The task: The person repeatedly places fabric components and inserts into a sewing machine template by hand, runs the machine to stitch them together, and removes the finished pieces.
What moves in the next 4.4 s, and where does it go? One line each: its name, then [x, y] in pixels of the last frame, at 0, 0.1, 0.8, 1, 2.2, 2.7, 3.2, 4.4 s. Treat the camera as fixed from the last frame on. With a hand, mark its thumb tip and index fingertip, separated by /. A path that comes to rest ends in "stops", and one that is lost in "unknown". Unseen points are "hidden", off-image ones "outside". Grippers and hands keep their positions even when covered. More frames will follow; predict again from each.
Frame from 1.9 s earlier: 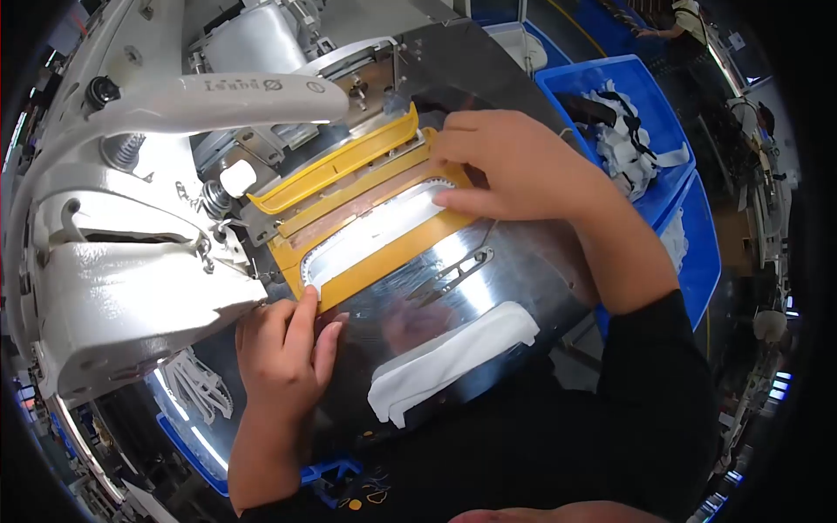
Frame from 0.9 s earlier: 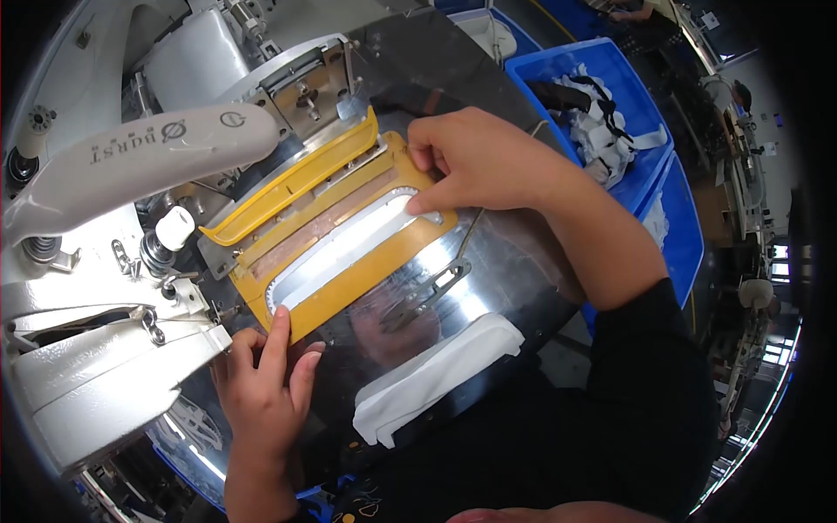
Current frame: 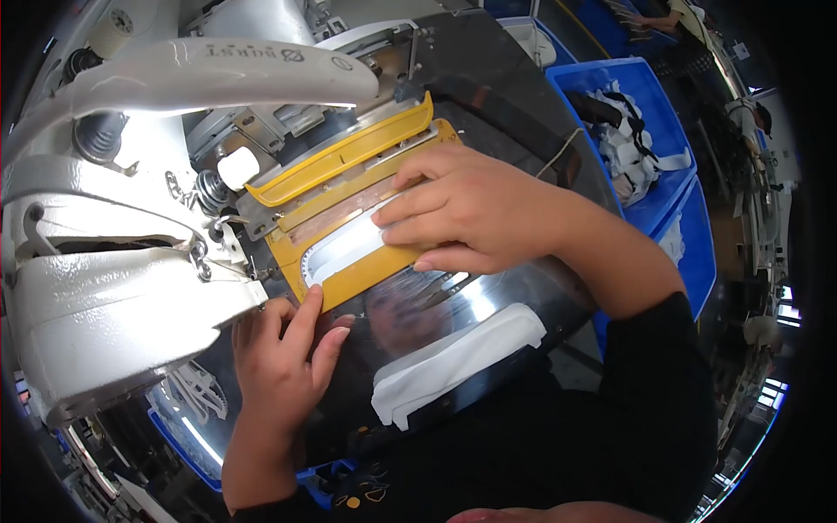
white curved fabric piece: [458, 357] [458, 357] [456, 358] [453, 362] [379, 240] [378, 219] [377, 221] [384, 222]
white curved fabric piece: [463, 367] [463, 367] [463, 362] [460, 366] [416, 299] [434, 331] stops
left hand: [335, 333]/[312, 295] [336, 333]/[313, 296] [403, 390]/[382, 385] [400, 390]/[379, 385] [358, 339]/[311, 283] [350, 338]/[293, 276] [333, 328]/[294, 277] [328, 342]/[312, 295]
right hand: [426, 265]/[397, 244] [424, 264]/[396, 243] [426, 276]/[395, 241] [432, 328]/[389, 294] [455, 239]/[456, 224] [437, 197]/[448, 193] [442, 194]/[453, 192] [454, 193]/[480, 184]

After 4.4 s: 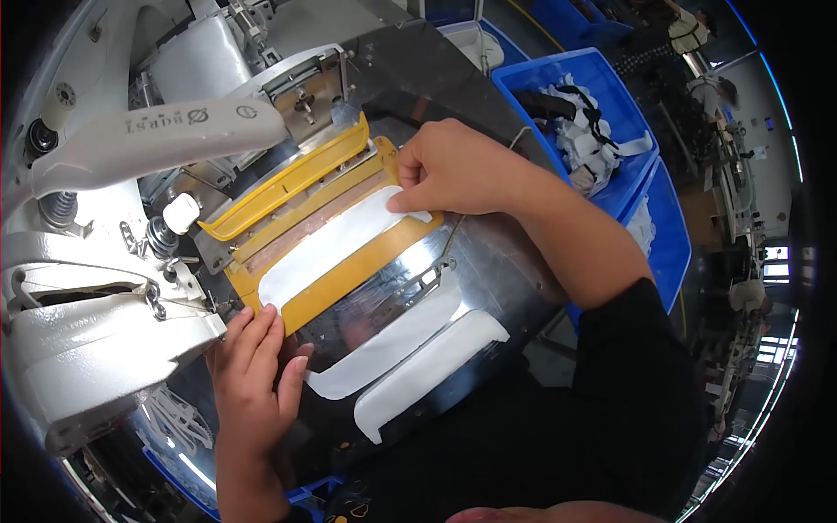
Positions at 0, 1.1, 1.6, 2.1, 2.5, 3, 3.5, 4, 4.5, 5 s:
white curved fabric piece: [333, 245] [321, 251] [300, 262] [328, 250] [328, 250] [328, 250] [328, 250] hidden hidden hidden
black fabric piece with brown stripe: hidden hidden hidden [442, 115] [429, 104] [439, 99] [318, 250] [304, 271] stops
left hand: [294, 365]/[273, 321] [320, 363]/[285, 307] [343, 347]/[290, 279] [339, 381]/[309, 355] [351, 389]/[334, 371] [326, 391]/[305, 368] [302, 370]/[277, 344] [287, 355]/[265, 334] [275, 335]/[273, 318] [289, 344]/[280, 318]
right hand: [399, 208]/[424, 196] [407, 236]/[391, 230] [358, 291]/[332, 279] [441, 116]/[448, 87] [441, 116]/[445, 97] [447, 101]/[453, 96] [309, 260]/[320, 252] [291, 273]/[306, 261] [299, 268]/[310, 260] [296, 266]/[310, 262]

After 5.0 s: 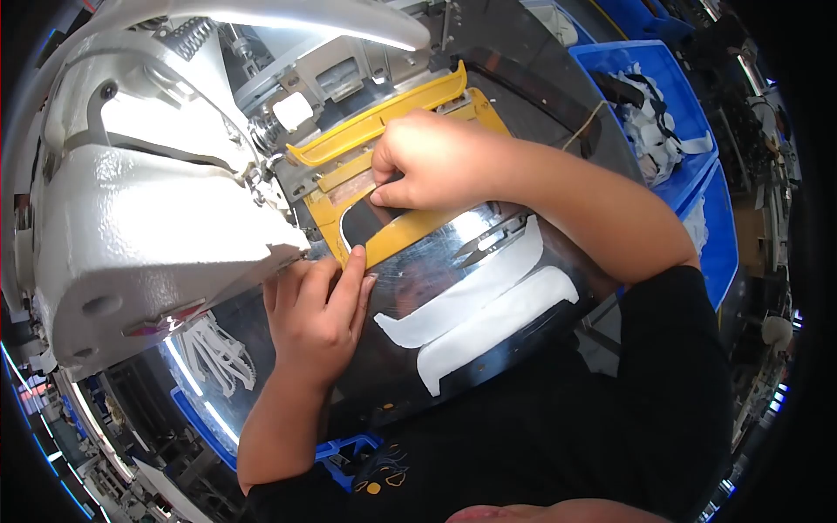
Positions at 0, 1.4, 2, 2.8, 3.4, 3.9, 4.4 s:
yellow hinged sewing template: [379, 180] [379, 180] [379, 180] [379, 180] [420, 186] [411, 191] [346, 226]
black fabric piece with brown stripe: [386, 214] [415, 190] [414, 188] [415, 190] [421, 186] [421, 186] hidden
left hand: [361, 281]/[359, 251] [382, 292]/[357, 237] unknown
right hand: [382, 200]/[396, 199] [469, 163]/[496, 151] [477, 159]/[510, 150] [540, 182]/[524, 174] [507, 54]/[512, 74] [479, 99]/[498, 99] [469, 128]/[482, 121]

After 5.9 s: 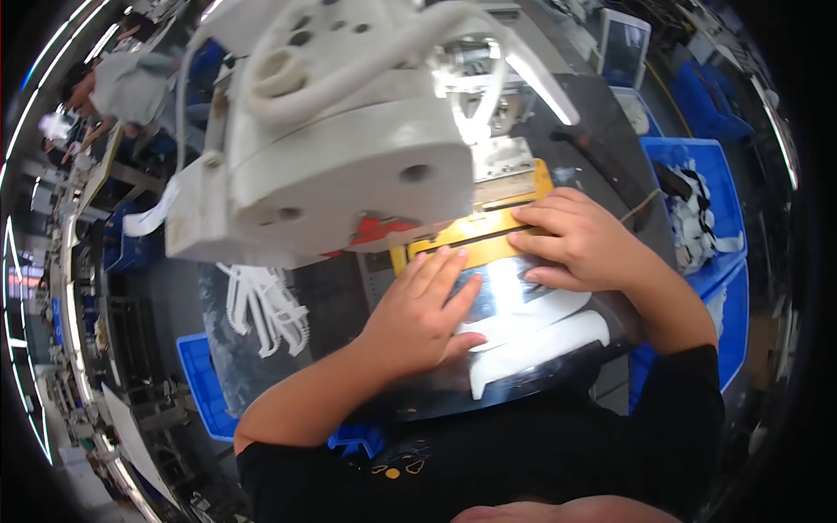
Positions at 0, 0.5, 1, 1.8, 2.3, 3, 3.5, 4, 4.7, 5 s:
yellow hinged sewing template: [477, 229] [489, 199] [486, 188] [481, 194] [469, 203] [436, 235] [391, 247] [319, 259] [314, 258] [352, 251]
left hand: [479, 339]/[477, 279] [473, 335]/[470, 277] [446, 307]/[427, 255] [430, 293]/[409, 245] [427, 289]/[408, 243] [431, 296]/[408, 251] [427, 301]/[403, 247] [418, 292]/[389, 233] stops
right hand: [534, 277]/[520, 240] [538, 251]/[525, 209] [536, 243]/[520, 200] [533, 244]/[518, 205] [531, 252]/[514, 220] [531, 260]/[510, 229] [538, 242]/[527, 219] [553, 216]/[534, 204] [565, 201]/[543, 193] [565, 203]/[542, 192]

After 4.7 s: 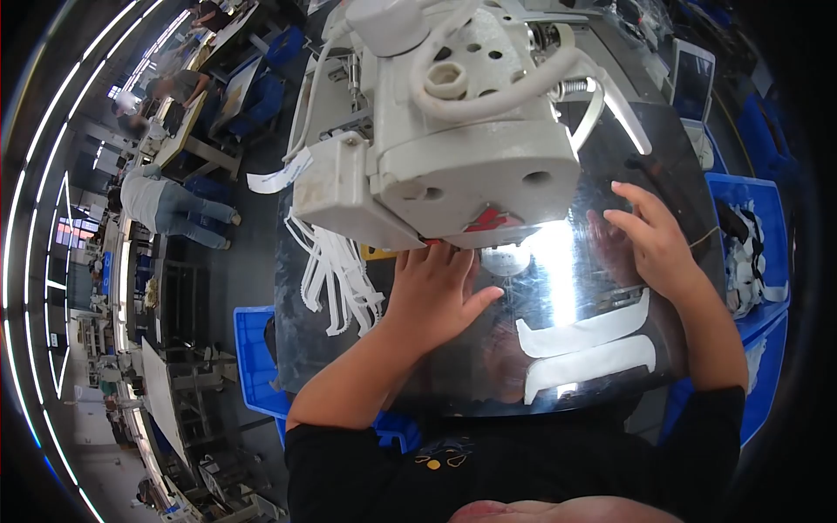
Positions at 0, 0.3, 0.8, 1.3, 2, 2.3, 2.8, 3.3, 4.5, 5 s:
yellow hinged sewing template: [395, 250] [433, 249] [443, 250] [466, 256] [488, 255] [485, 254] [549, 249] [580, 236] [583, 226] [583, 226]
left hand: [492, 296]/[471, 235] [494, 298]/[472, 236] [498, 305]/[472, 255] [512, 328]/[494, 269] [523, 343]/[521, 275] [522, 337]/[517, 275] [523, 340]/[523, 286] [525, 337]/[524, 288] [515, 329]/[514, 282] [517, 327]/[513, 281]
right hand: [633, 226]/[615, 215] [633, 227]/[614, 214] [630, 232]/[614, 220] [632, 235]/[614, 221] [625, 240]/[610, 228] [593, 268]/[587, 248] [590, 247]/[584, 230] [627, 198]/[614, 179] [622, 248]/[627, 221] [638, 254]/[642, 237]

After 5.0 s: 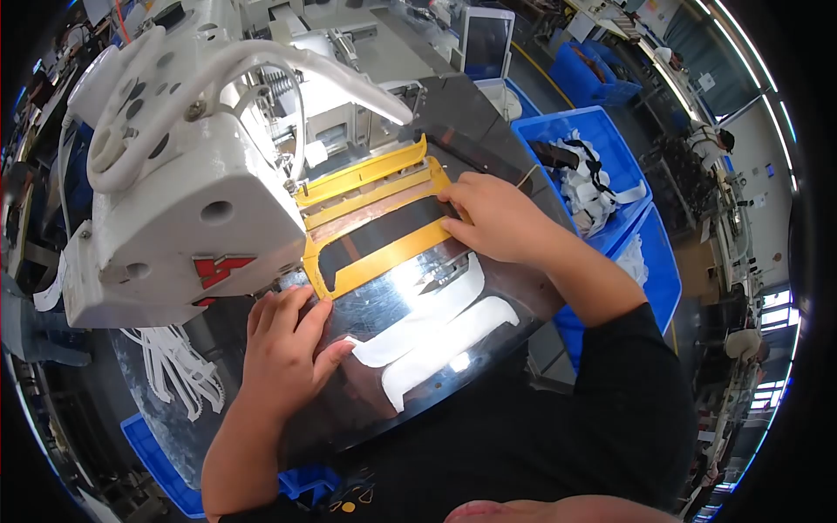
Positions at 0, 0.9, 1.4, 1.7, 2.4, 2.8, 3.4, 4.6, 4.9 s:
black fabric piece with brown stripe: [383, 231] [376, 248] [194, 388] [155, 472] [161, 462] hidden hidden hidden hidden
thin white notched insert strip: hidden hidden hidden hidden [192, 374] [245, 412] [392, 259] [389, 218] [387, 218]
thin white notched insert strip: hidden hidden hidden hidden [180, 373] [215, 417] [406, 276] hidden hidden
left hand: [348, 346]/[323, 303] [351, 338]/[312, 285] [184, 435]/[180, 422] [160, 494]/[157, 494] [202, 397]/[199, 405] [251, 477]/[241, 485] [317, 301]/[315, 284] [348, 320]/[320, 276] [342, 319]/[323, 277]
right hand: [449, 225]/[449, 206] [454, 222]/[451, 201] [445, 254]/[433, 240] [434, 263]/[424, 250] [423, 284]/[416, 272] [421, 312]/[403, 280] [429, 222]/[428, 223] [438, 205]/[456, 181] [447, 212]/[457, 184]

